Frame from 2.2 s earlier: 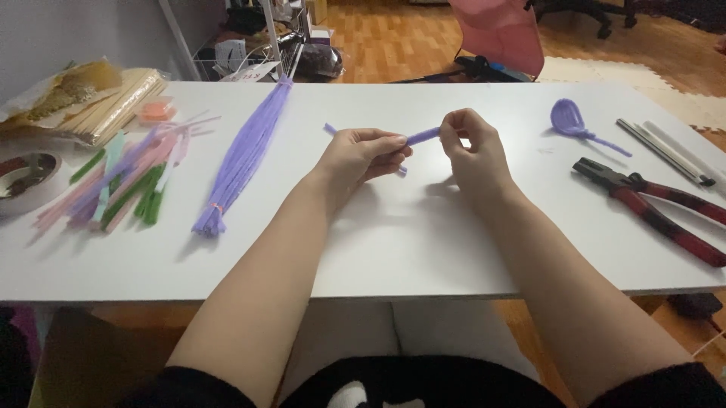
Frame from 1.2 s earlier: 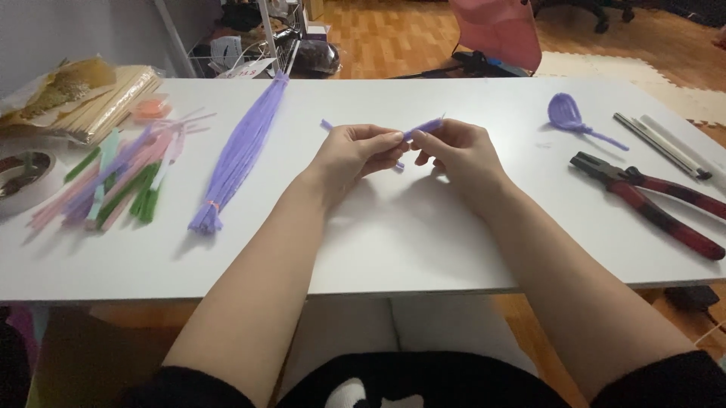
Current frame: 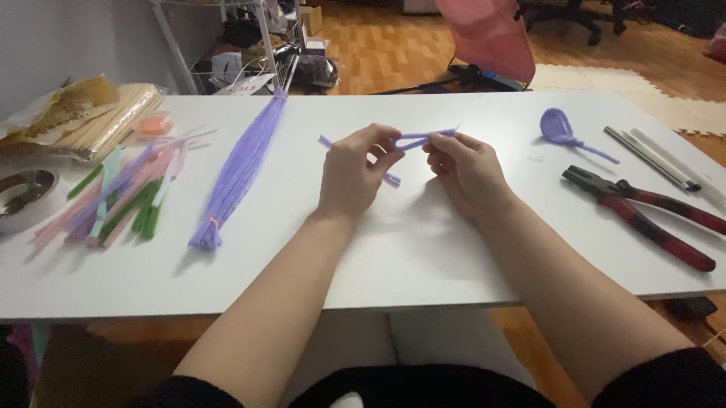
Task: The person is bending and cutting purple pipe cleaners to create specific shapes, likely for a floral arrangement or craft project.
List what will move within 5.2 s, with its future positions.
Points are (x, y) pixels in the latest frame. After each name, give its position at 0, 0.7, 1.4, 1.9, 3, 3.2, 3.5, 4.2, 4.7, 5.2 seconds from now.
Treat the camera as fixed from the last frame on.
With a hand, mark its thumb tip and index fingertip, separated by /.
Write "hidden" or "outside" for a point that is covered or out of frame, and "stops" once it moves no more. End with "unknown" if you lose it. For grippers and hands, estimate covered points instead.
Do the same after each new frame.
left hand: (402, 152)/(399, 138) (398, 151)/(394, 143) (399, 154)/(397, 146) (398, 152)/(396, 146) (397, 153)/(396, 144) (396, 151)/(396, 143) (396, 147)/(396, 139) (396, 154)/(396, 156) (394, 150)/(390, 158) (394, 151)/(392, 146)

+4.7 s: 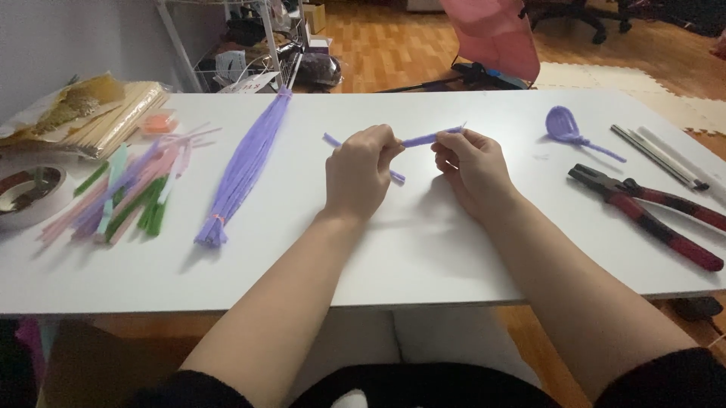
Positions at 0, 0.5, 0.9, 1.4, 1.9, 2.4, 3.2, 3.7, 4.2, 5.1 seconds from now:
purple pipe cleaner: (431, 138) (432, 134) (431, 138) (429, 139) (414, 151) (377, 149) (392, 145) (396, 146) (397, 146) (404, 146)
left hand: (397, 146)/(394, 154) (397, 147)/(396, 143) (398, 151)/(397, 150) (402, 152)/(399, 150) (412, 158)/(410, 159) (364, 126)/(362, 131) (388, 148)/(383, 148) (391, 147)/(385, 147) (394, 146)/(383, 138) (395, 146)/(395, 143)
right hand: (438, 138)/(436, 140) (440, 133)/(436, 136) (439, 135)/(435, 139) (434, 137)/(432, 140) (415, 147)/(416, 150) (417, 146)/(417, 148) (429, 140)/(425, 145) stops

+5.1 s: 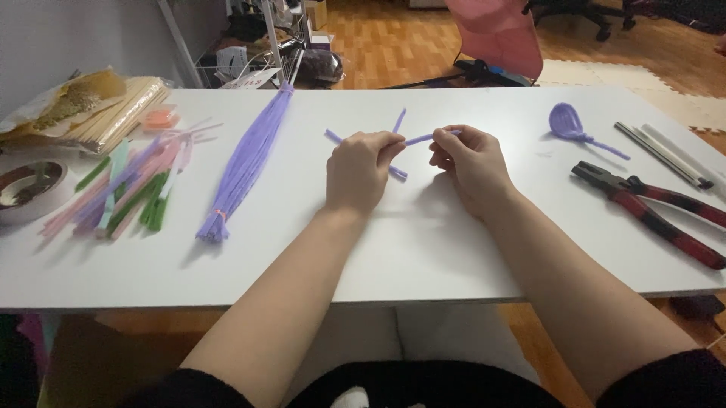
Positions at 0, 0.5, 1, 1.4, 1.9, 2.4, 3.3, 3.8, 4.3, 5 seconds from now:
purple pipe cleaner: (406, 142) (402, 141) (402, 142) (403, 139) (406, 140) (406, 139) (427, 131) (424, 136) (381, 141) (388, 143)
left hand: (398, 142)/(398, 139) (397, 137)/(384, 120) (404, 144)/(395, 137) (402, 136)/(391, 124) (405, 140)/(399, 127) (398, 139)/(398, 135) (399, 137)/(398, 139) (406, 137)/(405, 152) (369, 125)/(379, 136) (384, 136)/(382, 144)
right hand: (435, 132)/(430, 136) (437, 131)/(431, 137) (434, 132)/(428, 138) (434, 132)/(429, 137) (439, 129)/(432, 135) (439, 130)/(432, 135) (439, 129)/(433, 133) (432, 132)/(427, 134) (414, 146)/(415, 147) (426, 142)/(426, 140)

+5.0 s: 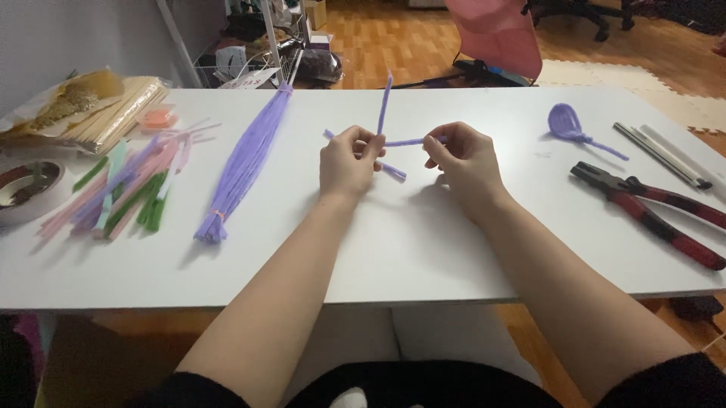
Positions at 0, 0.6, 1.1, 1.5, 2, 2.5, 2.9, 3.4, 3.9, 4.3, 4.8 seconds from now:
purple pipe cleaner: (388, 144) (462, 136) (474, 130) stops
purple pipe cleaner: (381, 165) (371, 160) (376, 155) (365, 139) (368, 154) (388, 187) (392, 176) (375, 151) stops
left hand: (384, 137)/(382, 145) (351, 127)/(359, 130) (353, 140)/(352, 144) (320, 125)/(301, 124) (325, 118)/(323, 114) (391, 135)/(398, 144) (407, 151)/(410, 159) (401, 145)/(401, 152) (397, 139)/(399, 146) stops
right hand: (425, 143)/(426, 141) (449, 150)/(471, 132) (422, 157)/(419, 156) (423, 153)/(420, 150) (419, 158)/(416, 152) (424, 146)/(418, 136) (417, 147)/(413, 136) (411, 148)/(413, 137) (413, 157)/(405, 136) stops

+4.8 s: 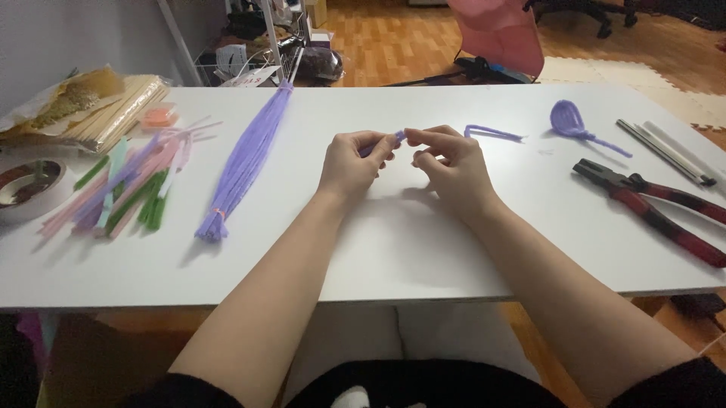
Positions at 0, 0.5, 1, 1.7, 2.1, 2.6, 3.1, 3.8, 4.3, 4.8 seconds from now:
purple pipe cleaner: (372, 148) (372, 150) (378, 154) (397, 150) (407, 146) (415, 142) (417, 141) stops
left hand: (394, 139)/(396, 144) (396, 141)/(397, 146) (406, 148)/(407, 152) (409, 154)/(404, 141) (410, 154)/(404, 146) (405, 151)/(403, 139) (406, 151)/(400, 138) (401, 154)/(397, 145) (401, 153)/(395, 143) (395, 151)/(393, 144)
right hand: (416, 159)/(405, 130) (416, 159)/(403, 134) (412, 144)/(412, 145) (420, 138)/(419, 150) (431, 137)/(426, 145) (444, 135)/(435, 140) (449, 134)/(440, 138) stops

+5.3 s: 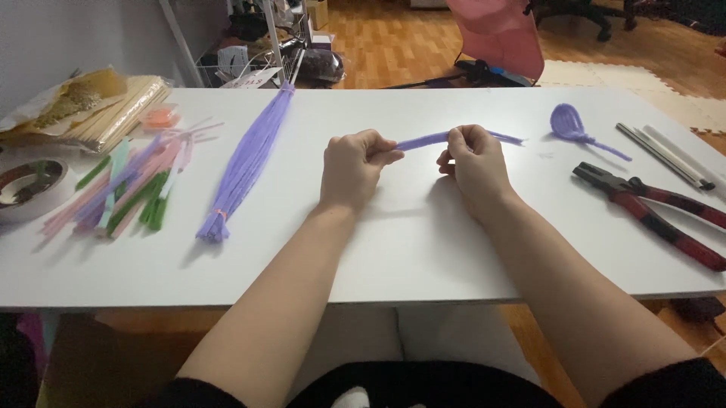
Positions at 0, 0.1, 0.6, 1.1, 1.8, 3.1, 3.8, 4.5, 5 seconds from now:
purple pipe cleaner: (423, 141) (423, 140) (423, 139) (423, 138) (423, 139) (425, 140) (425, 139) (420, 142) (404, 144)
left hand: (396, 153)/(394, 147) (397, 153)/(395, 145) (397, 150)/(395, 140) (390, 150)/(391, 145) (388, 150)/(387, 151) (392, 149)/(391, 149) (390, 146)/(389, 150) (416, 151)/(408, 138) (408, 149)/(405, 153)
right hand: (453, 135)/(444, 140) (454, 135)/(444, 140) (454, 137)/(444, 141) (455, 136)/(444, 141) (455, 138)/(444, 141) (454, 139)/(444, 142) (454, 138)/(442, 143) (444, 135)/(440, 137) (433, 150)/(427, 130)

